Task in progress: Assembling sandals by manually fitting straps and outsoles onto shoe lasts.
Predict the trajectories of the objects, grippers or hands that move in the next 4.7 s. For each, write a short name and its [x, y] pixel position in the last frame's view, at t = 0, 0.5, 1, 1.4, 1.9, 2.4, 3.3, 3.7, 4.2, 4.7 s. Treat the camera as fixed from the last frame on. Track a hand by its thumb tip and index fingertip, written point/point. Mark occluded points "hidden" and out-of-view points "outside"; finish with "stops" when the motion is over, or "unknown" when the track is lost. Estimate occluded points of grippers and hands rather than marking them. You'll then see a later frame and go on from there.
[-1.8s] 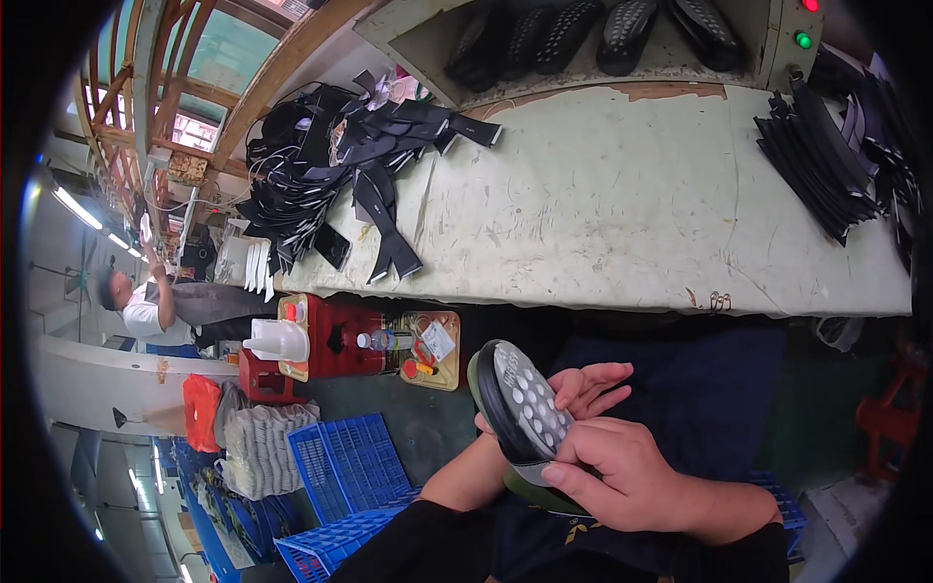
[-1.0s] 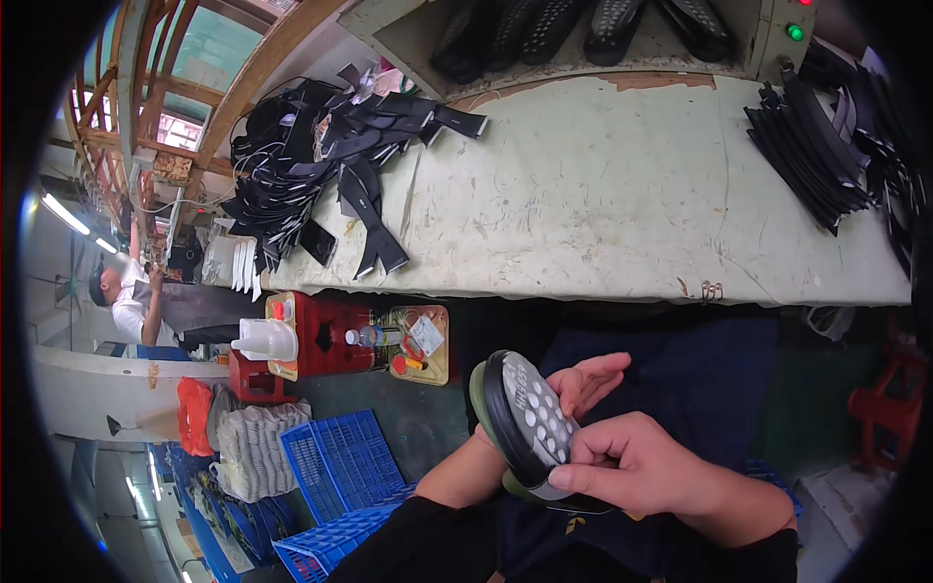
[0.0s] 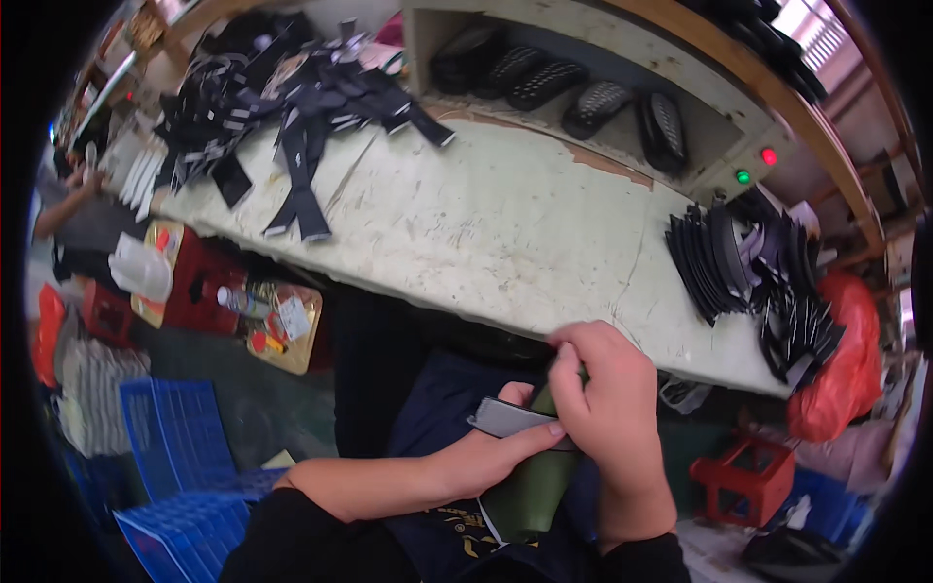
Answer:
green shoe last: [539, 466] [547, 474] [547, 486] [531, 507] [521, 497] [515, 507] [545, 478] [526, 459] [423, 386] [439, 383]
black studded sandal sole: [515, 405] [545, 426] [572, 416] [554, 435] [538, 439] [533, 454] [534, 440] [517, 420] [421, 294] [443, 291]
plain gray strap: [518, 423] [551, 432] [572, 457] [570, 476] [554, 471] [554, 482] [574, 441] [549, 410] [426, 351] [443, 343]
gray and black buckle strap: [303, 182] [303, 182] [303, 182] [303, 182] [303, 182] [303, 182] [303, 182] [303, 182] [303, 182] [404, 164]
left hand: [560, 415]/[548, 397] [570, 433]/[562, 412] [564, 463]/[521, 461] [559, 488]/[510, 470] [536, 475]/[503, 455] [543, 493]/[501, 461] [555, 453]/[583, 404] [537, 411]/[559, 378] [393, 406]/[458, 378] [403, 397]/[457, 371]
right hand: [554, 359]/[567, 355] [589, 353]/[603, 367] [592, 373]/[612, 391] [582, 438]/[592, 437] [566, 435]/[574, 436] [566, 448]/[577, 449] [608, 379]/[596, 398] [567, 339]/[564, 363] [363, 224]/[338, 184] [464, 139]/[464, 136]

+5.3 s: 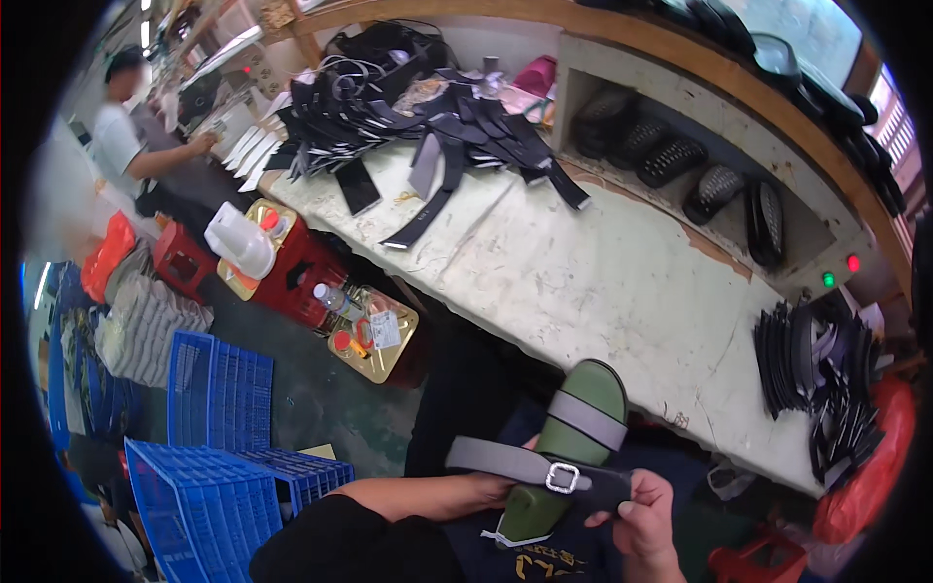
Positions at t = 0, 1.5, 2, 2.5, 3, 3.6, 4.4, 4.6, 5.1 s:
green shoe last: [566, 449] [471, 468] [478, 473] [471, 470] [471, 477] [486, 487] [626, 503] [618, 505] [620, 515]
black studded sandal sole: [615, 382] [493, 436] [503, 437] [504, 455] [497, 446] [511, 451] [618, 484] [608, 481] [608, 495]
plain gray strap: [588, 420] [480, 423] [486, 438] [487, 496] [475, 437] [498, 465] [639, 462] [633, 461] [643, 470]
gray and black buckle strap: [542, 472] [471, 499] [481, 505] [485, 530] [489, 514] [485, 519] [591, 510] [594, 507] [598, 532]
left hand: [532, 473]/[567, 444] [452, 473]/[506, 408] [452, 472]/[524, 417] [461, 496]/[535, 431] [439, 479]/[519, 424] [453, 491]/[531, 433] [612, 529]/[612, 459] [600, 524]/[605, 467] [567, 539]/[556, 536]
right hand: [625, 503]/[617, 494] [518, 526]/[524, 530] [528, 517]/[530, 523] [519, 530]/[524, 540] [542, 537]/[539, 532] [604, 481]/[600, 450] [655, 423]/[683, 404] [645, 419]/[658, 427] [654, 435]/[666, 436]

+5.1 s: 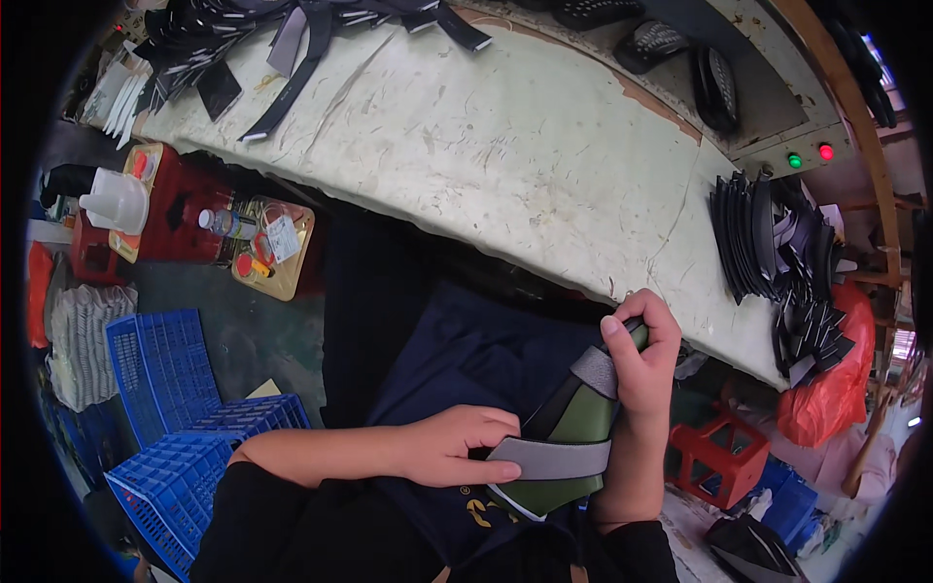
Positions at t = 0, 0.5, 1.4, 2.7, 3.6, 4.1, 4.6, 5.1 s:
green shoe last: [574, 430] [588, 434] [592, 451] [596, 474] hidden hidden [532, 380] [420, 283]
black studded sandal sole: [555, 405] [566, 394] [566, 390] [582, 425] [592, 429] [588, 434] [535, 334] [403, 322]
plain gray strap: [595, 370] [597, 376] [594, 387] [625, 424] [644, 425] [640, 428] [539, 363] [403, 246]
gray and black buckle strap: [551, 458] [559, 472] [565, 474] [555, 488] [551, 484] [552, 483] [551, 459] [488, 337]
left hand: [515, 466]/[502, 462] [533, 494]/[509, 483] [537, 495]/[517, 493] [531, 474]/[527, 420] [553, 479]/[553, 425] [531, 497]/[538, 437] [564, 445]/[556, 373] [340, 330]/[444, 216]
right hand: [604, 324]/[619, 326] [563, 402]/[634, 303] [558, 404]/[612, 305] [592, 436]/[660, 342] [612, 435]/[676, 350] [611, 438]/[667, 352] [540, 391]/[624, 276] [472, 395]/[525, 319]

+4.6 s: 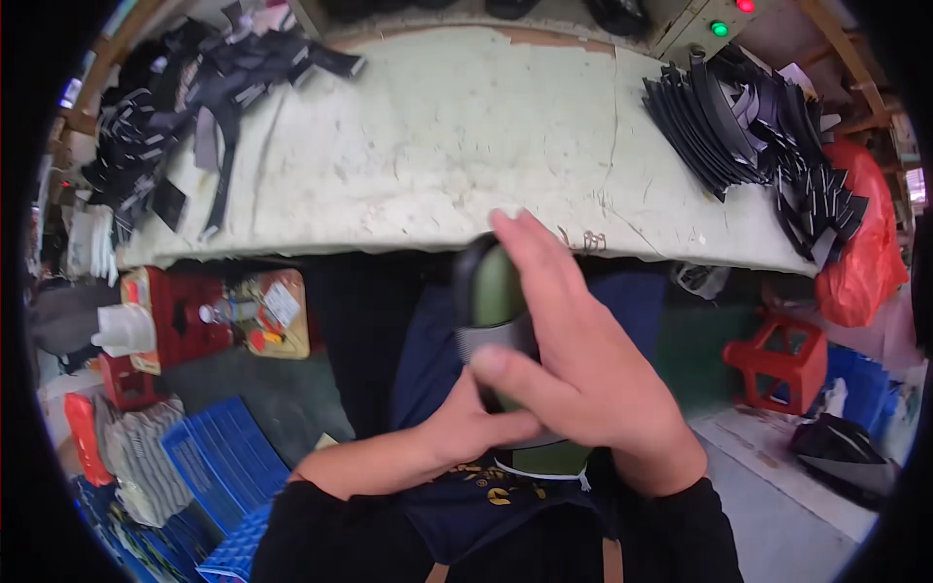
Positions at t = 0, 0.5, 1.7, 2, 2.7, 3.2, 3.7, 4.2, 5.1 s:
green shoe last: [513, 357] [360, 304] [462, 151] stops
black studded sandal sole: [478, 313] [339, 344] [521, 330] hidden hidden hidden hidden hidden hidden
plain gray strap: [493, 341] [315, 281] [503, 304] hidden hidden hidden hidden hidden hidden
gray and black buckle strap: [536, 434] [425, 332] [564, 410] hidden hidden hidden hidden hidden hidden
gray and black buckle strap: [207, 140] [207, 140] [207, 140] [207, 140] [211, 141] [136, 115] [264, 110] hidden hidden
long black strap: [224, 175] [224, 175] [224, 175] [224, 175] [224, 175] [224, 175] hidden hidden [206, 164]
left hand: [540, 418]/[537, 342] [282, 367]/[348, 239] [476, 363]/[570, 281] [336, 168]/[340, 147] [217, 136]/[210, 134] [139, 110]/[143, 100] [250, 82]/[223, 122] [235, 79]/[235, 94] [164, 169]/[179, 160]
right hand: [502, 369]/[541, 223] [439, 390]/[463, 302] [536, 405]/[546, 366] [670, 449]/[679, 444] [640, 393]/[644, 382] [629, 396]/[628, 388] [623, 392]/[623, 384] [609, 382]/[607, 376] [607, 381]/[599, 382]

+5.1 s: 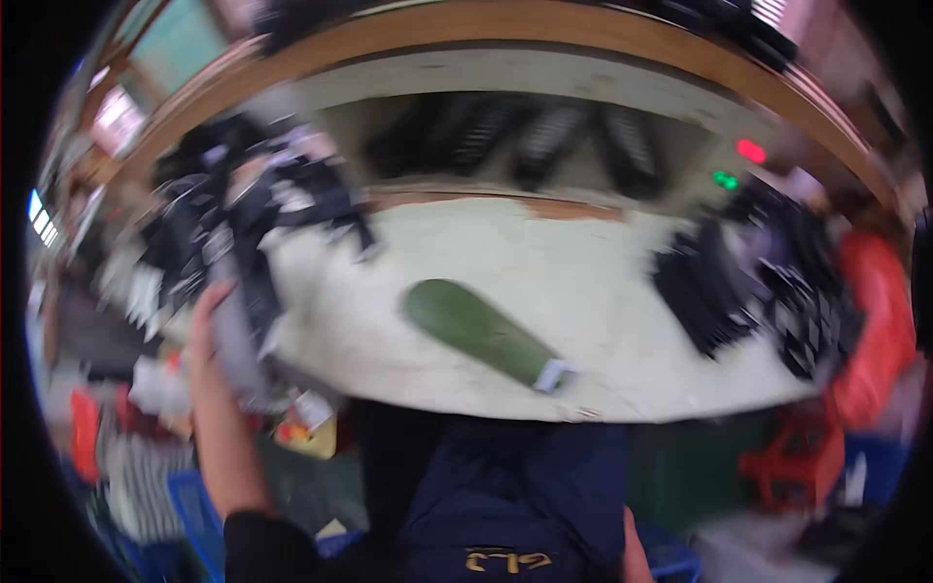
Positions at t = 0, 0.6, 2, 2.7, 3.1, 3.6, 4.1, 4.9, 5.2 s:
green shoe last: [484, 332] [484, 332] [484, 332] [484, 332] [484, 332] [478, 280] [352, 444] [328, 471] [387, 508]
long black strap: [259, 299] [334, 351] stops
black studded sandal sole: [547, 144] [547, 144] [543, 137] [580, 164] [390, 420] [382, 453] [347, 421] [286, 440] [365, 473]
left hand: [219, 284]/[233, 277] [278, 259]/[249, 244] [461, 476]/[463, 464] [460, 478]/[463, 462] [373, 453]/[377, 393] [369, 450]/[361, 424] [318, 439]/[348, 410] [272, 493]/[301, 470] [327, 496]/[353, 481]
right hand: [608, 506]/[602, 506] [610, 505]/[608, 498] [519, 183]/[540, 136] [613, 176]/[621, 164] [519, 462]/[541, 400] [526, 336]/[560, 290] [399, 515]/[394, 481] [445, 507]/[435, 489] [464, 509]/[452, 493]

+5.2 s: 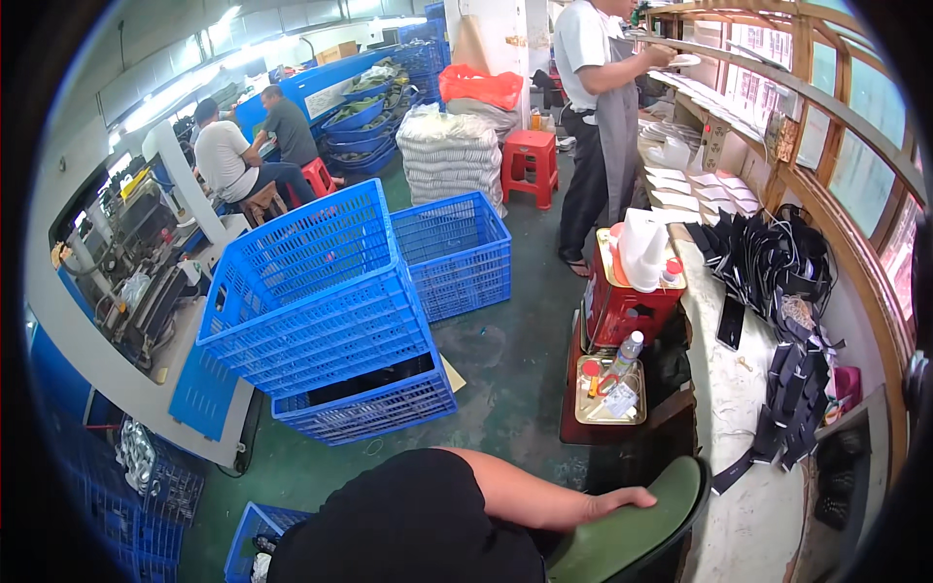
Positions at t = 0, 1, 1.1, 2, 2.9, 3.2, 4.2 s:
green shoe last: [630, 532] [635, 527] [631, 527] outside [643, 570] [644, 578] [624, 582]
black studded sandal sole: [685, 525] [699, 501] [691, 501] [711, 573] outside stops
left hand: [654, 490]/[671, 512] [647, 512]/[667, 534] [639, 512]/[661, 534] [667, 580]/[662, 578] [666, 546]/[646, 582] [670, 553]/outside [673, 548]/[650, 580]
right hand: [618, 582]/[629, 572] [690, 558]/[709, 545] [693, 575]/[712, 563] [716, 575]/[727, 569] unknown

